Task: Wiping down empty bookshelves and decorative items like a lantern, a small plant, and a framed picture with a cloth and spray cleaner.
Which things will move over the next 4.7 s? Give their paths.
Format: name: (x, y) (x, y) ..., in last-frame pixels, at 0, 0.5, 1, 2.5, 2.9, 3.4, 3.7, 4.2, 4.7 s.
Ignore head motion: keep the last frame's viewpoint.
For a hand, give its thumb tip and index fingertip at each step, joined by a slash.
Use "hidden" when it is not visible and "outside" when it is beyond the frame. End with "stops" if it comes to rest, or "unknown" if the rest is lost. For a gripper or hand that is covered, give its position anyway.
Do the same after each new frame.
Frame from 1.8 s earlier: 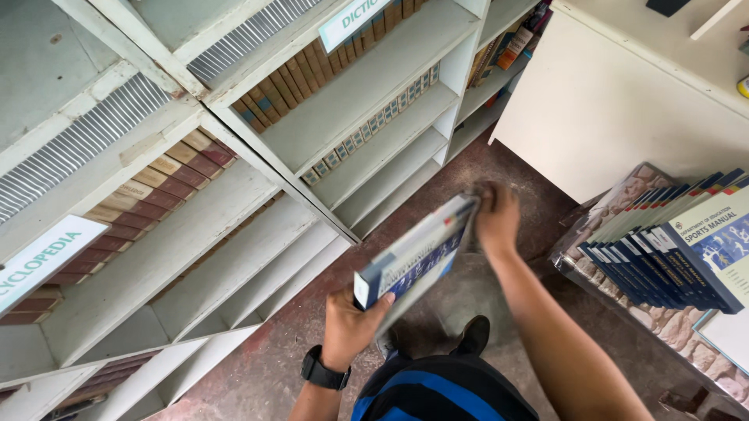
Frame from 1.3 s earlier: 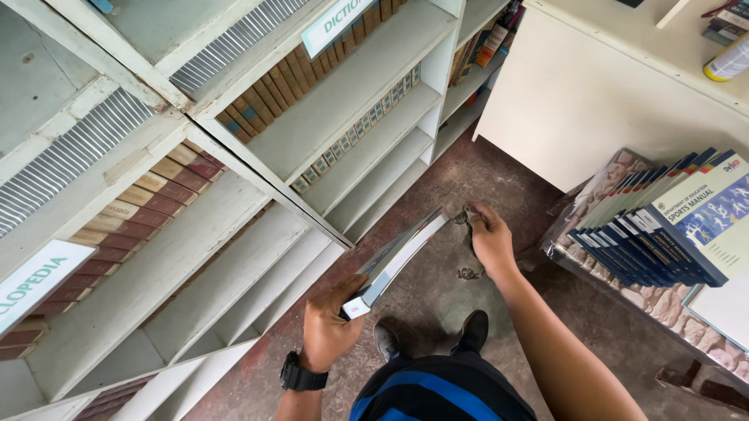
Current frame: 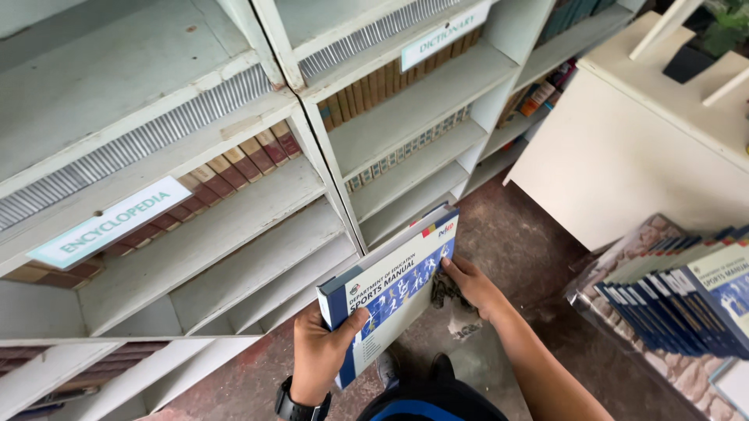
blue and cream Sports Manual book: (392, 292) (411, 303) (344, 305) outside outside outside outside outside outside
purple-gray cleaning cloth: (454, 304) (439, 294) (386, 261) outside outside outside outside outside outside
left hand: (366, 318)/(362, 306) (445, 407)/(418, 334) (391, 390)/(350, 363) outside outside outside outside outside outside
right hand: (445, 263)/(442, 257) (425, 256)/(413, 267) (360, 228)/(351, 218) outside outside outside outside outside outside

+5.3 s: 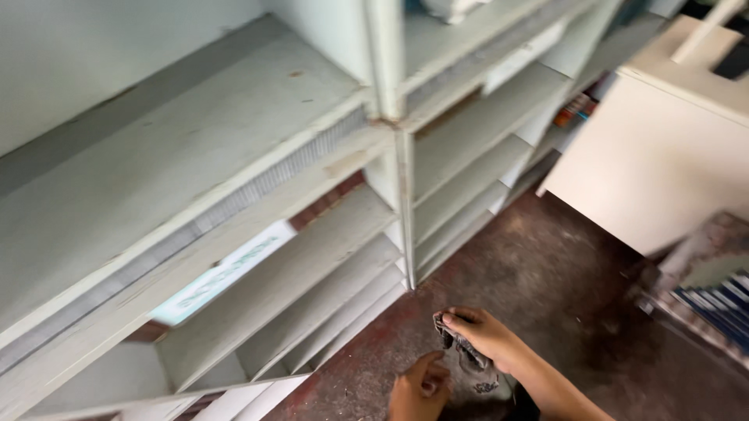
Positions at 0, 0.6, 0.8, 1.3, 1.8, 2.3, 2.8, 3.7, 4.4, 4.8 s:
blue and cream Sports Manual book: hidden outside outside outside outside outside outside (660, 282) (648, 293) (654, 273)
purple-gray cleaning cloth: (468, 354) (636, 348) (670, 350) outside (733, 326) (731, 343) outside hidden (725, 300) (702, 287)
left hand: (446, 391)/(445, 359) (631, 364)/(620, 342) (665, 364)/(653, 346) (643, 356)/(630, 340) (649, 362)/(637, 347) (680, 359)/(665, 344) (660, 289)/(652, 295) (604, 315)/(601, 315) (591, 330)/(575, 324) (595, 329)/(591, 315)
right hand: (442, 323)/(433, 323) (608, 321)/(600, 324) (653, 314)/(645, 317) outside outside outside outside/(720, 309) (661, 294)/(647, 293) (721, 271)/(715, 283) (669, 306)/(644, 291)

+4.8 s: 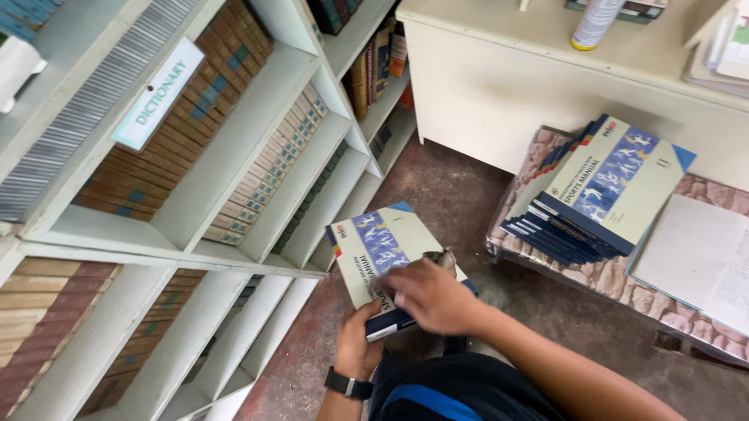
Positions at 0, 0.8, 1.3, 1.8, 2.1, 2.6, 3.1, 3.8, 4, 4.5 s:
blue and cream Sports Manual book: (392, 263) (394, 264) (416, 280) (371, 276) (391, 284) (403, 286) (362, 274) (354, 282) stops
purple-gray cleaning cloth: (435, 264) (387, 258) (394, 210) (380, 294) (402, 221) (341, 255) (393, 246) (406, 274) (399, 237) (413, 242)
left hand: (386, 314)/(387, 299) (378, 307)/(383, 287) (395, 324)/(399, 301) (356, 325)/(358, 303) (366, 342)/(366, 312) (378, 343)/(378, 317) (342, 329)/(340, 302) (336, 345)/(339, 319) (332, 357)/(342, 325) (321, 356)/(333, 324)
right hand: (404, 294)/(389, 282) (395, 285)/(382, 257) (390, 217)/(382, 198) (398, 319)/(375, 292) (410, 238)/(402, 215) (348, 274)/(331, 254) (401, 262)/(391, 240) (412, 276)/(393, 267) (407, 247)/(394, 234) (417, 212)/(392, 233)

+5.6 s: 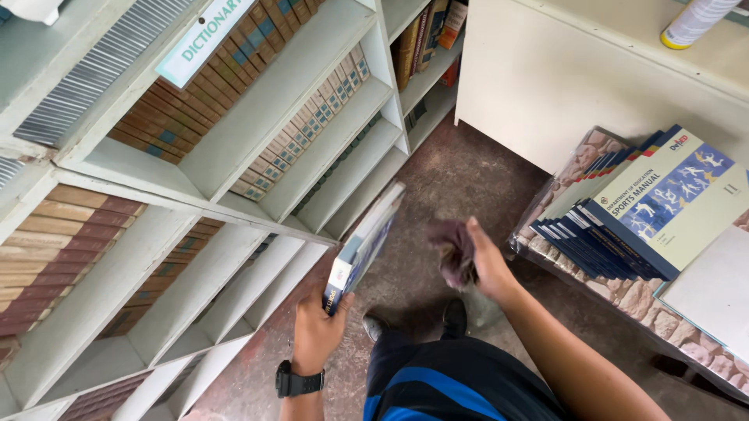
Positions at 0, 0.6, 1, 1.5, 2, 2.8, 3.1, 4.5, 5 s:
blue and cream Sports Manual book: (364, 246) (379, 282) (381, 283) (388, 281) (391, 280) (342, 268) (382, 269) (321, 306) (363, 272)
purple-gray cleaning cloth: (452, 251) (393, 253) (465, 243) (443, 194) (469, 210) (445, 287) (432, 283) (423, 290) (454, 282)
left hand: (352, 302)/(336, 304) (363, 321)/(360, 299) (343, 331)/(341, 325) (347, 319)/(345, 299) (345, 316)/(344, 297) (329, 315)/(334, 304) (371, 323)/(368, 302) (324, 312)/(332, 294) (330, 305)/(336, 287)
right hand: (468, 227)/(441, 254) (413, 265)/(391, 258) (469, 229)/(453, 225) (474, 198)/(456, 195) (484, 198)/(459, 213) (446, 257)/(438, 267) (412, 249)/(414, 246) (409, 270)/(398, 264) (418, 259)/(417, 260)

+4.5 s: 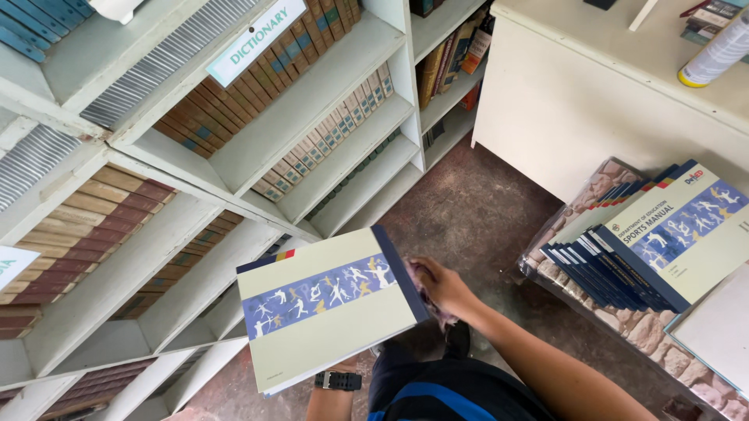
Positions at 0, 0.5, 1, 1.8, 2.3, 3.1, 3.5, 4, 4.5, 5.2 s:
blue and cream Sports Manual book: (330, 304) (373, 277) (425, 269) (389, 283) (313, 292) (131, 306) outside outside outside outside
purple-gray cleaning cloth: (431, 298) (462, 291) hidden hidden hidden hidden hidden hidden hidden outside
left hand: (332, 311)/(342, 294) (338, 305)/(346, 288) (369, 303)/(390, 305) (345, 287)/(373, 284) (265, 290)/(292, 280) (126, 350)/(106, 325) (38, 384)/outside outside outside outside
right hand: (419, 277)/(408, 271) (429, 265)/(427, 267) (443, 254)/(457, 251) (412, 286)/(440, 282) (378, 319)/(369, 291) unknown

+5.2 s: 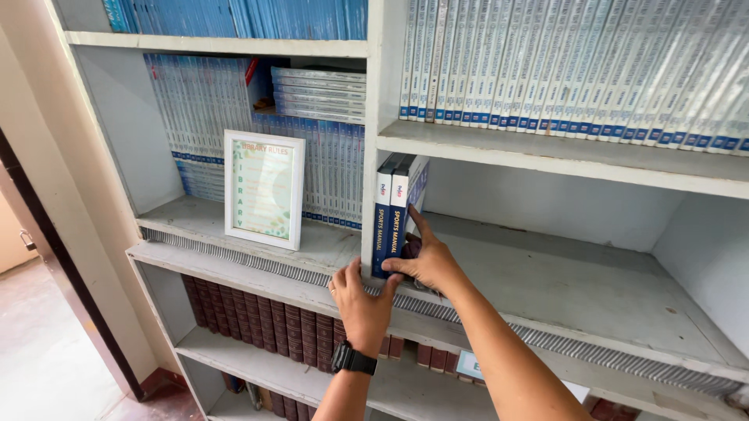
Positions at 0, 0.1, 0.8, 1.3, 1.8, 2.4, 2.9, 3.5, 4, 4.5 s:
purple-gray cleaning cloth: (413, 249) (413, 252) (449, 362) outside outside outside outside outside outside hidden
left hand: (399, 285)/(358, 266) (396, 284)/(362, 267) outside/(438, 401) outside outside outside outside outside outside outside
right hand: (385, 274)/(414, 213) (387, 276)/(413, 213) (447, 359)/(439, 346) outside outside outside outside outside outside unknown

